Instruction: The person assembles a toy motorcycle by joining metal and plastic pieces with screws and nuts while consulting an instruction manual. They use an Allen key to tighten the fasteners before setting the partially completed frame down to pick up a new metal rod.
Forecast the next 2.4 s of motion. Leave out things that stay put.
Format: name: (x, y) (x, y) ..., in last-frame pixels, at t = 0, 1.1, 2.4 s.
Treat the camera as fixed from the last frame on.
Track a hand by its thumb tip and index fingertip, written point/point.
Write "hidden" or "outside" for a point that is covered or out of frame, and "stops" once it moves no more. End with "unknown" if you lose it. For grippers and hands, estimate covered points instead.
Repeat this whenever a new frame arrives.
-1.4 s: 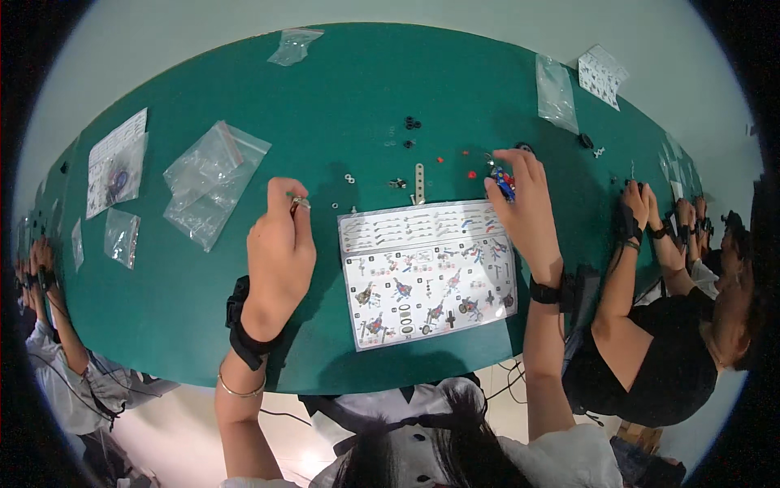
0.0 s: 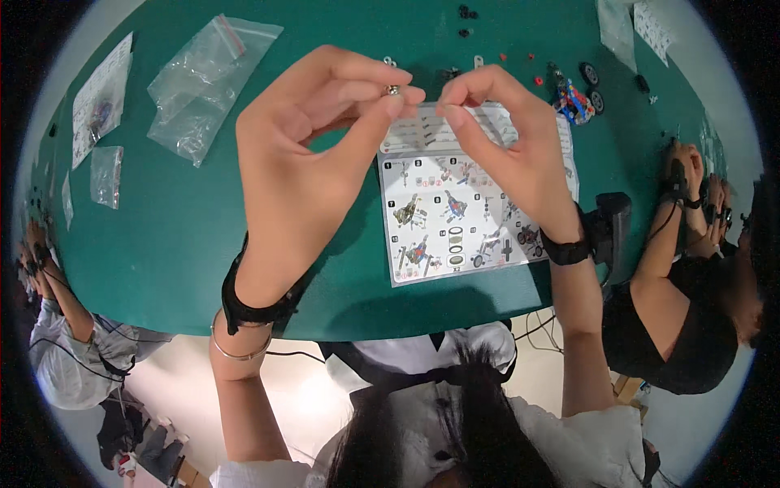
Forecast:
thin metal strip with screw and nut: (390, 94) (429, 135) (428, 156)
left hand: (398, 104)/(396, 71) (424, 138)/(424, 82) (425, 134)/(446, 130)
right hand: (452, 119)/(460, 102) (444, 108)/(451, 102) (492, 160)/(508, 110)

